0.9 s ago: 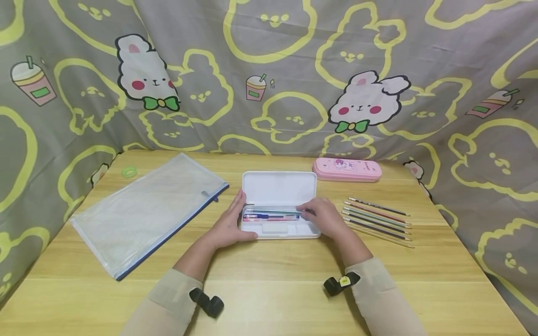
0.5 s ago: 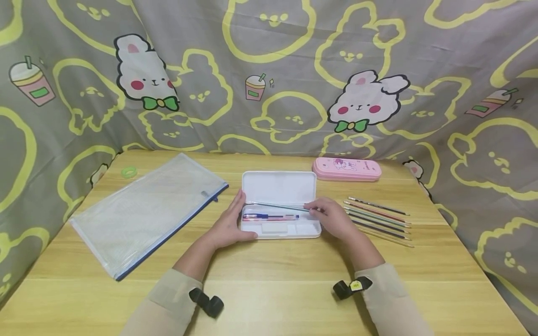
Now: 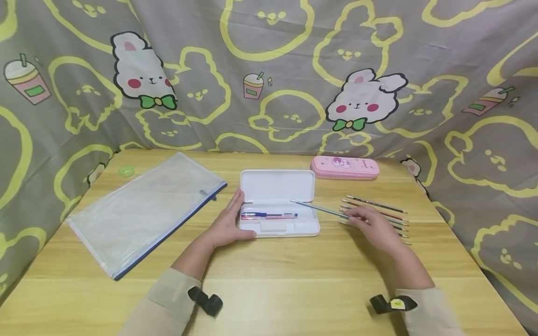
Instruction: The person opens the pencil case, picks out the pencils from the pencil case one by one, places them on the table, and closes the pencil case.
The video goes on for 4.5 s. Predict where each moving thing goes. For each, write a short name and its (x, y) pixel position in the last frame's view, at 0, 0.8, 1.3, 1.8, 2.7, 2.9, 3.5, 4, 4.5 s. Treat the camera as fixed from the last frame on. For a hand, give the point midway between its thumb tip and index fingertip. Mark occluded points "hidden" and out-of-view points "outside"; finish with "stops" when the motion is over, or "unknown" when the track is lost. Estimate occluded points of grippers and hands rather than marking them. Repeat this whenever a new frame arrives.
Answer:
teal striped pencil: (323, 210) (369, 235) (371, 236) (371, 237) (377, 239) stops
white plastic pencil case: (278, 204) (278, 204) (278, 204) (278, 204) (278, 204) (278, 204) (278, 204) (279, 208) (279, 217)
right hand: (348, 217) (398, 245) (398, 248) (398, 248) (350, 198) (335, 189) (313, 171) (317, 182) (319, 212)

